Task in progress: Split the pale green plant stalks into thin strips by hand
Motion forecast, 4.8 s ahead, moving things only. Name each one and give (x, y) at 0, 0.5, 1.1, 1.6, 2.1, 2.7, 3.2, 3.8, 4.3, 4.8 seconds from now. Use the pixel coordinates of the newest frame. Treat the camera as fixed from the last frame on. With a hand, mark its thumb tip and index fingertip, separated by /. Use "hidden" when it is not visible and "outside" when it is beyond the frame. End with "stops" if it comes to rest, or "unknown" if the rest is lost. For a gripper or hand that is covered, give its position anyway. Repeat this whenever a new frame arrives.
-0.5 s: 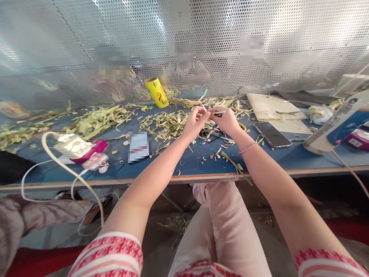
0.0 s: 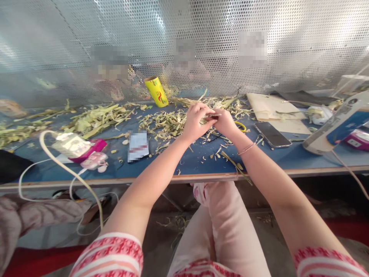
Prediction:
left hand: (215, 120)/(213, 113) (211, 115)/(211, 116) (205, 114)/(204, 114) (201, 108)/(203, 114) (204, 108)/(200, 107) (204, 115)/(207, 113) (210, 119)/(213, 112) (210, 117)/(210, 112) (211, 121)/(206, 107) (213, 125)/(209, 105)
right hand: (209, 119)/(207, 119) (209, 120)/(209, 122) (206, 114)/(210, 109) (205, 116)/(208, 111) (205, 116)/(208, 111) (206, 112)/(211, 110) (214, 108)/(218, 107) (213, 109)/(217, 107) (216, 108)/(219, 105) (214, 111)/(214, 108)

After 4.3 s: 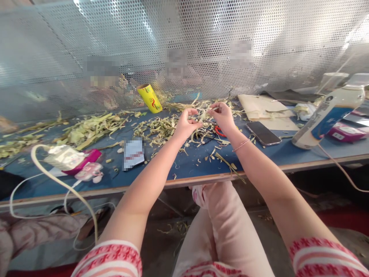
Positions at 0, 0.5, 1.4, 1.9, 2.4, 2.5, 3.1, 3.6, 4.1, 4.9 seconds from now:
pale green plant stalk strip: (204, 114) (202, 114) (197, 115) (197, 116) (202, 114) (203, 114) (209, 113) (201, 115) (202, 116) (195, 117)
left hand: (203, 124)/(198, 111) (205, 127)/(200, 109) (190, 109)/(195, 116) (181, 107)/(188, 115) (199, 113)/(197, 116) (200, 114)/(198, 117) (201, 116)/(198, 116) (192, 106)/(195, 113) (197, 108)/(203, 115) (191, 110)/(191, 118)
right hand: (207, 111)/(210, 108) (205, 114)/(206, 112) (201, 116)/(199, 114) (204, 114)/(202, 113) (208, 109)/(208, 110) (209, 108)/(209, 109) (218, 101)/(216, 104) (208, 107)/(208, 110) (204, 112)/(203, 113) (197, 119)/(199, 119)

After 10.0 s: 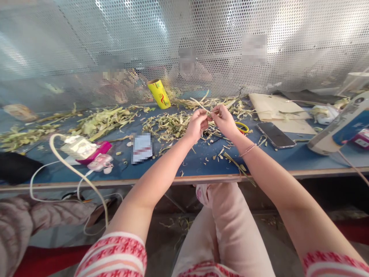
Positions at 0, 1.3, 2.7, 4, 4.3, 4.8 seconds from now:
left hand: (207, 114)/(207, 114) (207, 107)/(205, 116) (208, 108)/(206, 116) (213, 112)/(211, 119) (215, 114)/(212, 121) (209, 108)/(206, 118)

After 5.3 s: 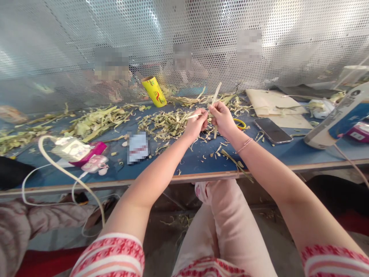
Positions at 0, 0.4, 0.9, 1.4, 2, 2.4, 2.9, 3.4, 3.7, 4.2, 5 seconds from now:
left hand: (210, 110)/(207, 117) (213, 112)/(208, 121) (207, 106)/(204, 116) (204, 108)/(201, 115) (210, 111)/(208, 113) (212, 113)/(211, 114) (216, 116)/(213, 119) (212, 113)/(212, 115) (211, 112)/(208, 115) (208, 106)/(212, 111) (209, 108)/(209, 113)
right hand: (206, 103)/(214, 109) (207, 104)/(215, 111) (208, 103)/(214, 108) (207, 104)/(212, 108) (209, 103)/(212, 108) (210, 101)/(214, 108) (213, 99)/(218, 107) (215, 97)/(218, 105) (213, 99)/(217, 106) (210, 102)/(214, 108) (209, 102)/(215, 110)

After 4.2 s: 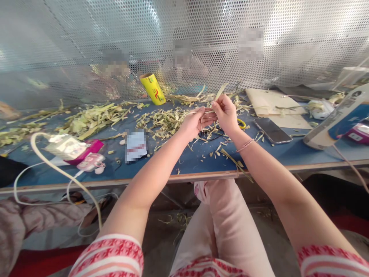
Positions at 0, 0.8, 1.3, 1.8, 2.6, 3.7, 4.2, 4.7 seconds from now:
left hand: (208, 105)/(212, 109) (209, 106)/(209, 112) (204, 103)/(202, 112) (202, 102)/(201, 109) (195, 103)/(198, 106) (209, 107)/(209, 115) (209, 104)/(206, 112) (201, 103)/(203, 109)

